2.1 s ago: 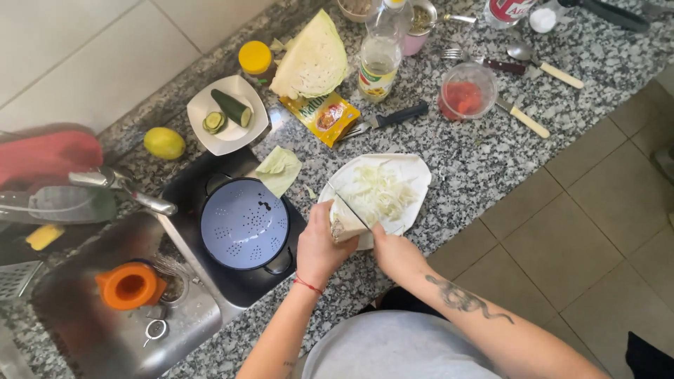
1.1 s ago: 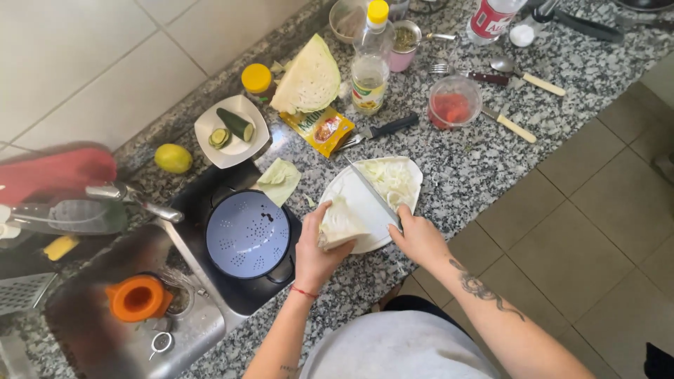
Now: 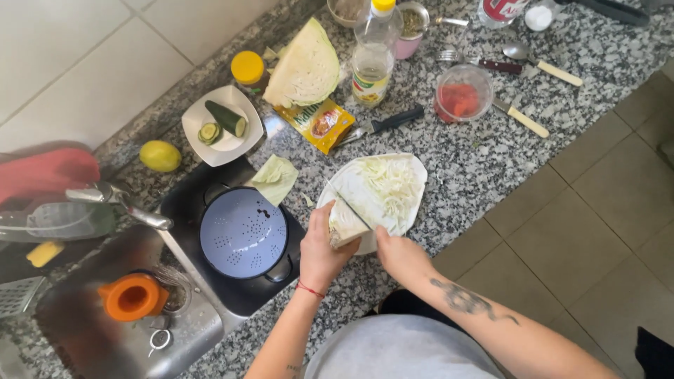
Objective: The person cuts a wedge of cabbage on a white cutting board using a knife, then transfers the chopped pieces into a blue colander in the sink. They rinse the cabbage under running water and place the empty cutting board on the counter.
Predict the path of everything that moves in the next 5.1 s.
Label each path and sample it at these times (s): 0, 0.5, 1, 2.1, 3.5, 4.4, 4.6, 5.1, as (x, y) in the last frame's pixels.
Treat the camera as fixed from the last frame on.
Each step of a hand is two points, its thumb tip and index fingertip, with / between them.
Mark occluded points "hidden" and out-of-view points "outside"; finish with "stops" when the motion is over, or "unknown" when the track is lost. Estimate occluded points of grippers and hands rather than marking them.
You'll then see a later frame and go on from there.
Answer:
large black-handled chef's knife: (362, 221) (369, 225) (371, 230) (369, 227) (366, 225) (375, 208) (374, 210) (366, 223)
right hand: (380, 246)/(384, 243) (388, 251)/(389, 247) (388, 257)/(392, 255) (385, 254)/(386, 245) (385, 247)/(384, 241) (392, 234)/(394, 229) (387, 234)/(393, 233) (381, 245)/(387, 242)

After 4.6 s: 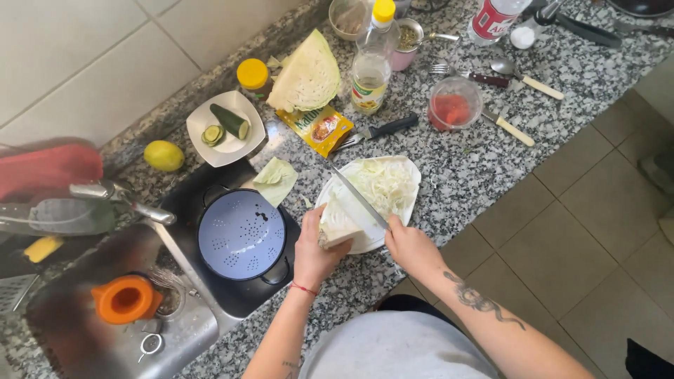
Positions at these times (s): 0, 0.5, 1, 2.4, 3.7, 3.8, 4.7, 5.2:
large black-handled chef's knife: (372, 211) (365, 222) (357, 222) (358, 223) (348, 218) (357, 224) (367, 203) (366, 207)
right hand: (385, 233)/(390, 232) (379, 243)/(385, 241) (371, 246)/(378, 246) (376, 241)/(374, 233) (365, 242)/(367, 237) (375, 249)/(377, 247) (387, 227)/(386, 218) (378, 225)/(384, 219)

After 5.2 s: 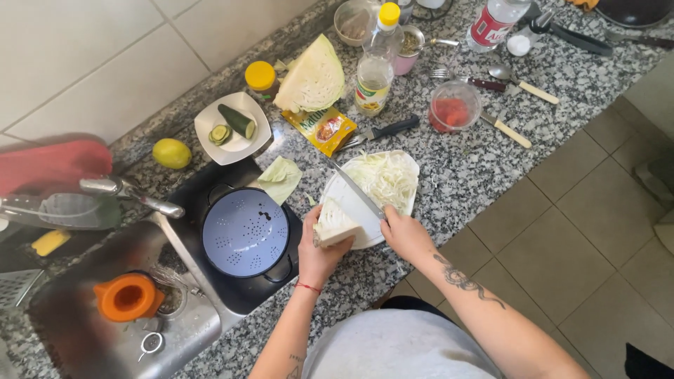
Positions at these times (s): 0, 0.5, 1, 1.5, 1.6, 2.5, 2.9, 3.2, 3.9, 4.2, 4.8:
small cabbage wedge: (334, 224) (326, 231) (276, 216) (289, 151) (289, 152) (282, 158) stops
large black-handled chef's knife: (370, 203) (384, 201) (411, 212) (454, 212) (466, 206) (464, 157) (466, 170) stops
loose pale green cabbage leaf: (278, 179) (278, 179) (278, 179) (273, 181) (272, 182) (261, 187) (324, 255) (344, 283) (367, 252) (372, 239) (370, 247)
left hand: (352, 235)/(321, 206) (348, 244)/(317, 208) (299, 216)/(266, 207) (300, 159)/(260, 149) (294, 161)/(253, 153) (247, 179)/(252, 178) (306, 241)/(310, 231) (342, 275)/(340, 261) (366, 261)/(360, 241) (374, 257)/(356, 231) (374, 246)/(357, 234)
right hand: (381, 222)/(386, 217) (407, 233)/(408, 213) (431, 248)/(439, 224) (466, 249)/(476, 229) (477, 241)/(487, 222) (468, 180)/(471, 165) (333, 247)/(326, 218) (360, 275)/(350, 268) (373, 276)/(368, 231) (380, 242)/(383, 229) (373, 246)/(371, 227)

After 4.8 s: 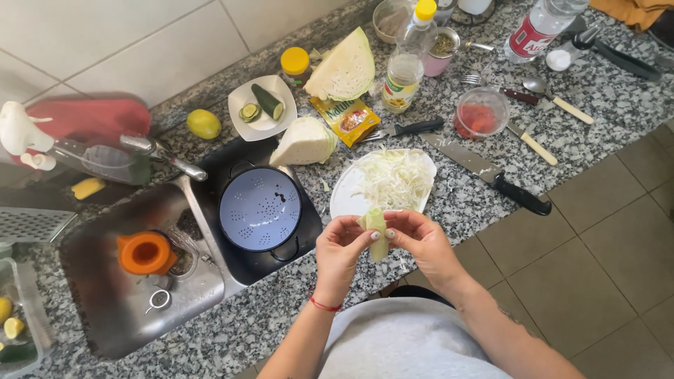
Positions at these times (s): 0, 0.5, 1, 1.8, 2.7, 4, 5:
large black-handled chef's knife: (485, 173) (485, 173) (485, 173) (480, 171) (382, 234) (359, 205) (365, 212)
loose pale green cabbage leaf: (376, 233) (378, 225) (370, 227) (358, 215) stops
left hand: (381, 232)/(366, 220) (368, 226)/(377, 218) (367, 218)/(365, 210) (351, 215)/(355, 212) stops
right hand: (379, 232)/(380, 214) (379, 226)/(389, 219) (372, 229)/(379, 225) (496, 195)/(502, 175) (396, 263)/(401, 249) (370, 233)/(375, 226) (375, 234)/(381, 230)

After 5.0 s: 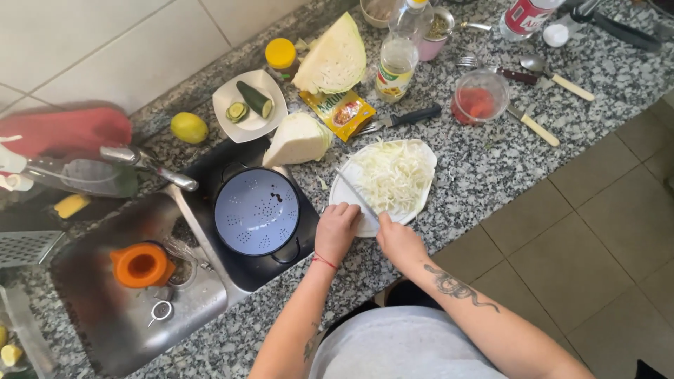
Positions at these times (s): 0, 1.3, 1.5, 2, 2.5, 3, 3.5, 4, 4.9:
large black-handled chef's knife: (369, 211) (361, 197) (364, 205) (359, 204) (369, 203) (365, 197) (360, 195) (361, 196) (372, 198)
right hand: (380, 232)/(385, 227) (374, 221)/(377, 211) (379, 230)/(382, 222) (373, 232)/(376, 221) (383, 228)/(386, 220) (378, 224)/(381, 212) (372, 223)/(377, 218) (374, 219)/(377, 218) (385, 222)/(387, 214)

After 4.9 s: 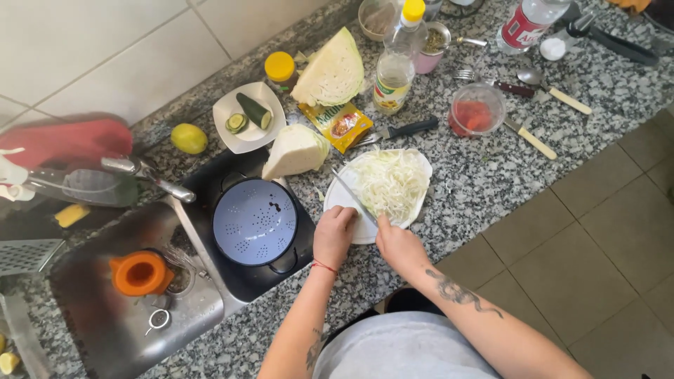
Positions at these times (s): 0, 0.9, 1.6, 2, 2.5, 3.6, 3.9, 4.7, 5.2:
large black-handled chef's knife: (365, 211) (355, 207) (357, 216) (360, 210) (346, 210) (344, 213) (349, 222) (341, 220) (378, 212)
loose pale green cabbage leaf: (357, 219) (356, 217) (353, 217) (350, 219) (349, 218) (343, 220) (342, 220) (336, 222) hidden
left hand: (354, 218)/(354, 216) (354, 220)/(352, 217) (356, 220)/(348, 222) (347, 222)/(347, 221) (346, 218)/(344, 219) (343, 218)/(339, 219) (339, 219)/(338, 220) (340, 224)/(332, 223) (373, 230)/(372, 212)
right hand: (379, 234)/(382, 226) (370, 228)/(372, 225) (372, 238)/(374, 230) (374, 233)/(377, 223) (362, 234)/(365, 227) (360, 235)/(364, 229) (366, 243)/(369, 239) (360, 241)/(362, 233) (408, 240)/(408, 222)

